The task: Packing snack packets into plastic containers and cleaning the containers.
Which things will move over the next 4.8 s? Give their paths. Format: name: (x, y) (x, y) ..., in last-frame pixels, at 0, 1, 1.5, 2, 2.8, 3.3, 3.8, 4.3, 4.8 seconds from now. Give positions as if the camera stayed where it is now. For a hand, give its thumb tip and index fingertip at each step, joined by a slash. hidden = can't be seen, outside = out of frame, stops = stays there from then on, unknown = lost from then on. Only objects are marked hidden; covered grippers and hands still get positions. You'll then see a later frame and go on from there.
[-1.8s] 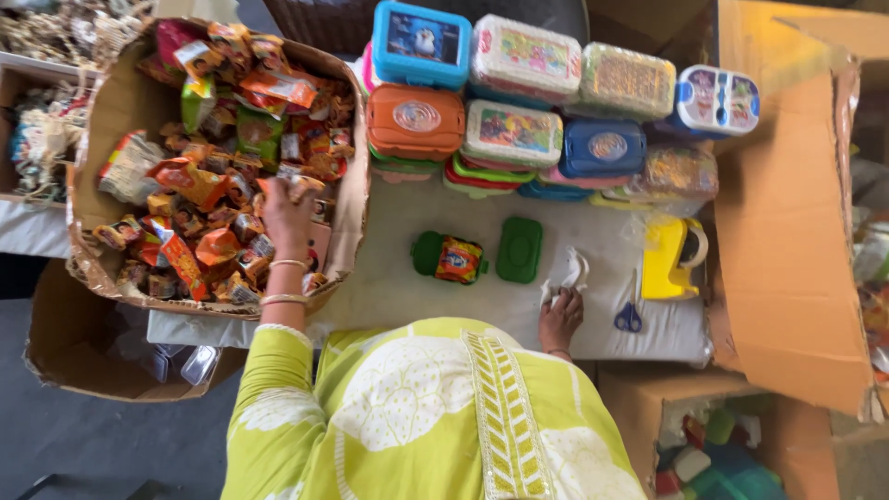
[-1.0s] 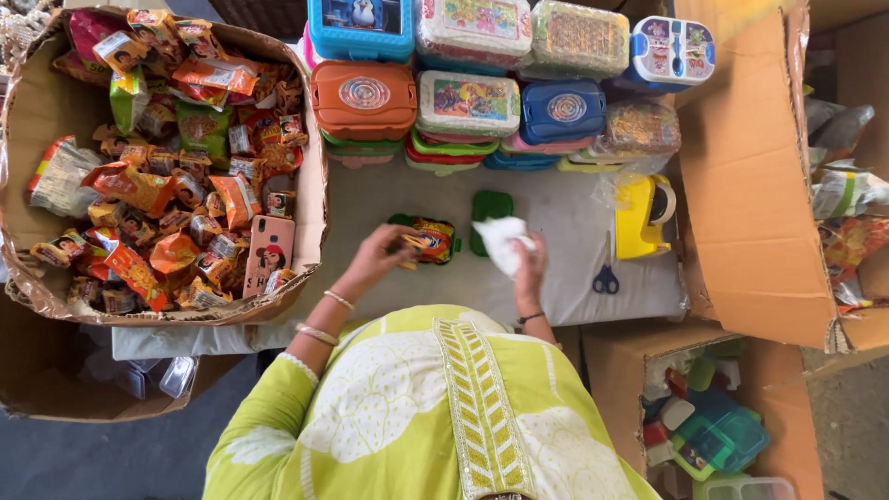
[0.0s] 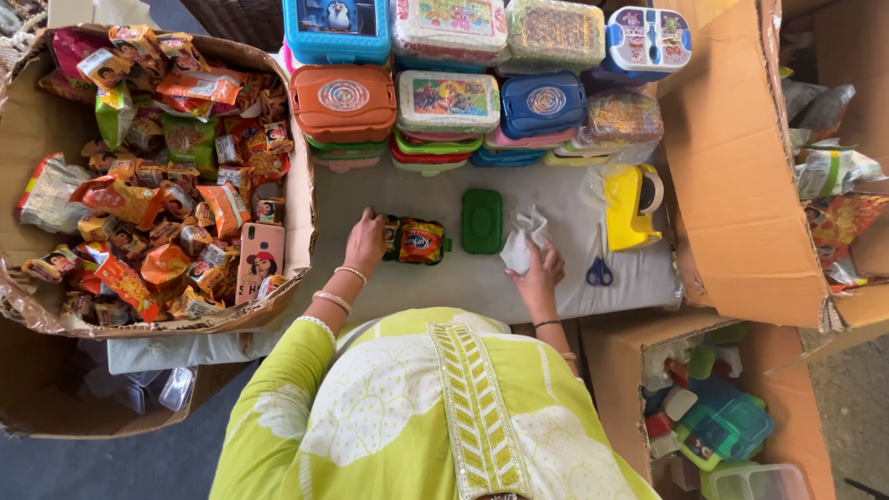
green plastic container base: (413, 242) (409, 246) (415, 259) (412, 266) (414, 257) (415, 258) (408, 259) (395, 268) (436, 262)
green container lid: (481, 221) (485, 209) (414, 244) (410, 254) (412, 245) (413, 244) (407, 242) (395, 247) (434, 245)
white cleaning cloth: (525, 240) (523, 243) (523, 243) (523, 243) (523, 243) (523, 243) (523, 243) (501, 249) (395, 273)
left hand: (383, 229)/(385, 221) (373, 249)/(369, 234) (372, 253)/(373, 240) (374, 259)/(368, 244) (381, 262)/(373, 250) (381, 260)/(378, 251) (394, 266)/(377, 244) (374, 262)/(358, 250) (407, 279)/(401, 258)
right hand: (506, 274)/(526, 240) (495, 238)/(498, 229) (449, 244)/(450, 242) (444, 255)/(450, 241) (438, 257)/(449, 247) (440, 256)/(449, 246) (431, 258)/(443, 244) (474, 254)/(484, 232) (398, 277)/(389, 253)

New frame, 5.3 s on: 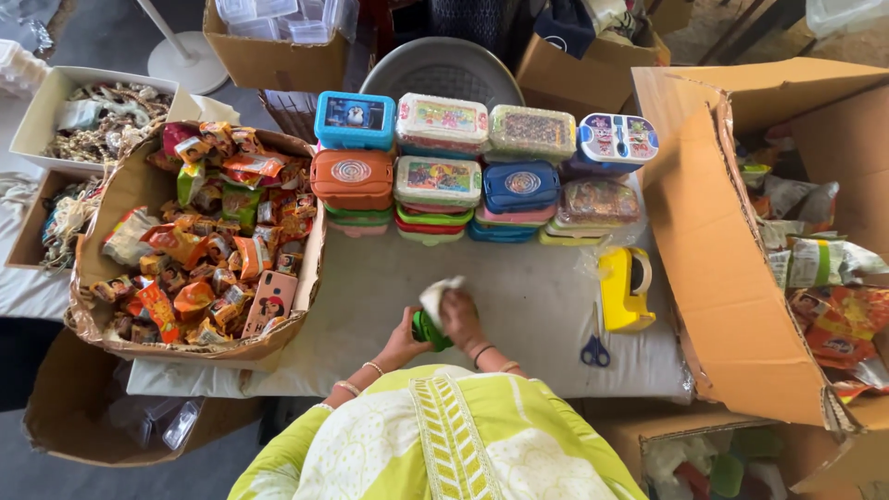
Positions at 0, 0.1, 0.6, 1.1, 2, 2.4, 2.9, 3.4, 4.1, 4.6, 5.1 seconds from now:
green plastic container base: (428, 331) (457, 325) (440, 334) (441, 304) (523, 295) (636, 219) (621, 202) stops
green container lid: (435, 331) (463, 314) (447, 322) (443, 291) (534, 283) (649, 205) (633, 186) stops
white cleaning cloth: (440, 294) (421, 295) (464, 299) (468, 320) (497, 322) (497, 322) (497, 322) (497, 322) (489, 300) (494, 242) (506, 244)
left hand: (435, 344)/(419, 307) (434, 346)/(414, 307) (428, 342)/(419, 310) (420, 321)/(408, 292) (409, 351)/(417, 307) (399, 359)/(410, 316) (394, 357)/(410, 317) (390, 360)/(412, 317) stops
right hand: (442, 302)/(442, 292) (419, 318)/(422, 305) (474, 307)/(475, 295) (466, 318)/(456, 316) (542, 295)/(549, 283) (646, 225)/(655, 222) (637, 197)/(642, 196) (641, 219)/(644, 216) (497, 305)/(500, 292) (494, 246)/(506, 215) (515, 251)/(523, 237)

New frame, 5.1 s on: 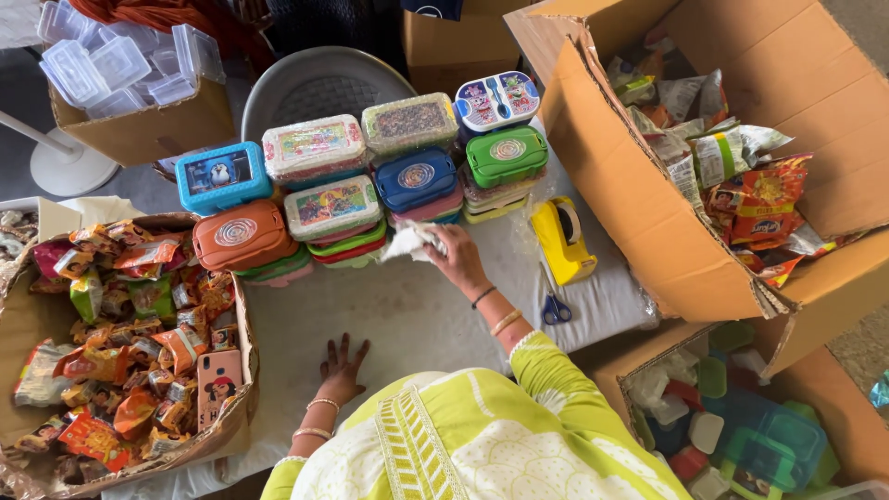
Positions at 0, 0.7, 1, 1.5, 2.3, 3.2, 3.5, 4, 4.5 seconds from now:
white cleaning cloth: (411, 243) (468, 272) (504, 249) stops
dark blue container base: hidden hidden hidden hidden hidden (657, 394) (648, 400) (686, 414) (717, 414)
dark blue container lid: hidden hidden hidden hidden hidden (703, 388) (674, 387) (695, 407) (726, 420)
left hand: (363, 391)/(368, 341) (352, 394)/(359, 343) (347, 393)/(353, 342) (338, 395)/(339, 343) (354, 397)/(350, 346) (359, 393)/(357, 341) (349, 385)/(350, 335) (354, 391)/(359, 340) (371, 388)/(372, 340)
right hand: (425, 246)/(428, 229) (479, 298)/(490, 272) (495, 291)/(505, 264) (618, 338)/(617, 336) (627, 400)/(653, 412) (689, 396)/(681, 395) (652, 397)/(678, 411) (659, 404)/(670, 415) (664, 368)/(675, 369)

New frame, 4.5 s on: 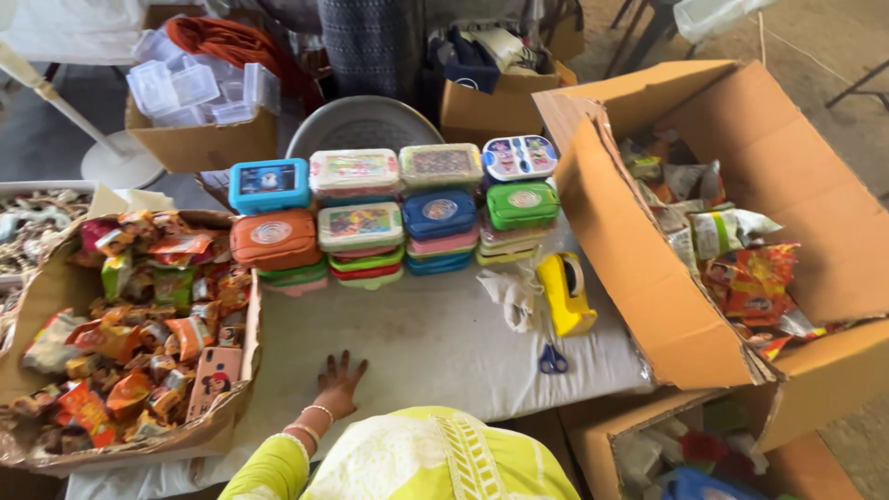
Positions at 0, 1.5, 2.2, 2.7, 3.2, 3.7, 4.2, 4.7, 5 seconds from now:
white cleaning cloth: (511, 294) (483, 268) (355, 299) (337, 337) (307, 360) (290, 339) (325, 301) (354, 288) (307, 314)
dark blue container base: (702, 490) (299, 336) (326, 353) (326, 363) (315, 342) (304, 327) (329, 336) (340, 339) (330, 355)
dark blue container lid: (706, 485) (321, 291) stops
left hand: (356, 409)/(367, 361) (260, 321)/(312, 314) (301, 336)/(330, 341) (312, 339)/(330, 331) (292, 335)/(324, 338) (280, 321)/(310, 320) (290, 334)/(308, 332) (328, 340)/(324, 337) (335, 353)/(334, 338)
right hand: (651, 434)/(662, 438) (470, 287)/(482, 268) (385, 307)/(379, 305) (337, 350)/(327, 335) (300, 386)/(297, 356) (293, 384)/(287, 356) (341, 304)/(345, 315) (342, 301)/(351, 302) (327, 331)/(329, 328)

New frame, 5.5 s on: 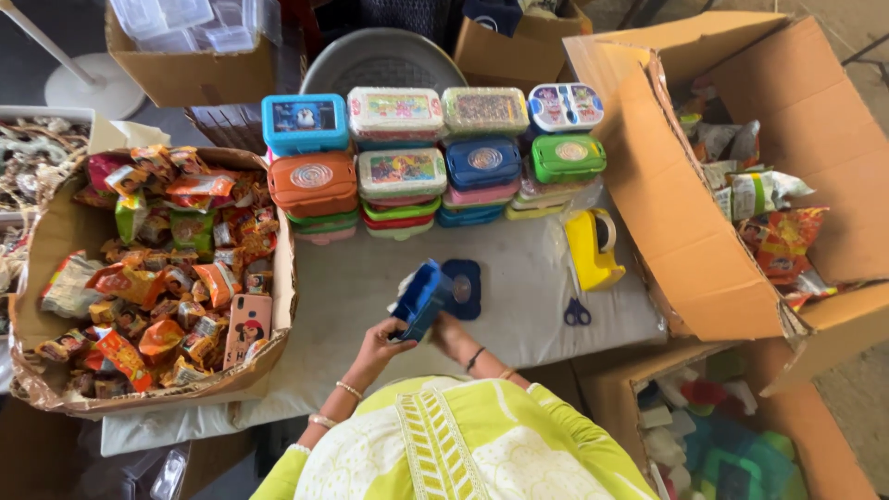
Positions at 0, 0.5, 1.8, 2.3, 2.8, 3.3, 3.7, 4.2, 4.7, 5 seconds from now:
white cleaning cloth: (404, 287) (462, 266) (450, 314) (456, 309) (427, 276) (406, 318) (456, 310) (493, 295) (493, 281) (401, 318)
dark blue container base: (421, 300) (369, 285) (367, 292) (367, 292) (367, 292) (367, 292) (367, 292) (366, 288) (409, 310) (436, 330)
dark blue container lid: (461, 287) (461, 287) (419, 298) (431, 320) (407, 318) (413, 314) (418, 339) (459, 291) stops
left hand: (415, 345)/(409, 334) (372, 322)/(375, 310) (424, 336)/(420, 305) (426, 321)/(433, 300) (389, 318)/(410, 309) (385, 323)/(405, 312) (397, 335)/(423, 327) (370, 332)/(367, 315) (386, 345)/(393, 339) (409, 365)/(414, 347)
right hand: (437, 300)/(425, 302) (453, 298)/(468, 279) (460, 316)/(462, 313) (446, 331)/(450, 316) (431, 309)/(424, 290) (411, 354)/(403, 341) (464, 304)/(462, 295) (482, 291)/(493, 285) (489, 298)/(497, 286) (423, 343)/(418, 336)

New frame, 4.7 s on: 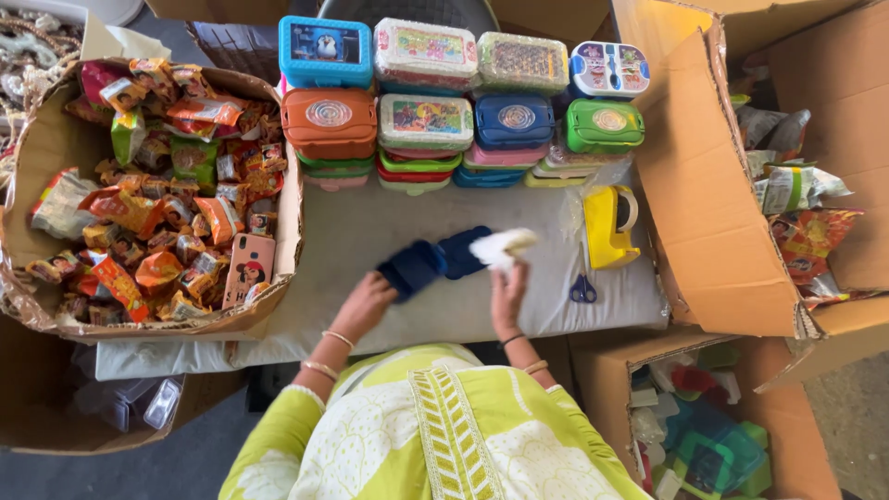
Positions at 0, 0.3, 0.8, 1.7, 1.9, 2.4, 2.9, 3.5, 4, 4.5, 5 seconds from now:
white cleaning cloth: (501, 247) (402, 277) (423, 275) (523, 244) (528, 252) stops
dark blue container base: (411, 269) (438, 292) (420, 300) (402, 221) stops
orange snack packet: (122, 207) (122, 207) (122, 207) (122, 207) (122, 207) (122, 207) (122, 207) (111, 219) (161, 219) (318, 236) (408, 236)
left hand: (385, 302)/(392, 297) (407, 325)/(414, 307) (395, 317)/(402, 310) (371, 253)/(383, 244) (376, 272)/(386, 251) (335, 318)/(338, 312) (276, 247)/(260, 228) (166, 223)/(115, 205) (203, 234)/(176, 216) (336, 261)/(309, 223) (391, 250)/(389, 228)
right hand: (496, 265)/(504, 253) (423, 304)/(418, 296) (431, 320)/(433, 299) (508, 277)/(523, 263) (480, 317)/(489, 304) (483, 313)/(496, 297) (485, 315)/(498, 301) (485, 320)/(498, 306) (485, 317)/(498, 303) (482, 318)/(495, 306) (477, 322)/(490, 310)

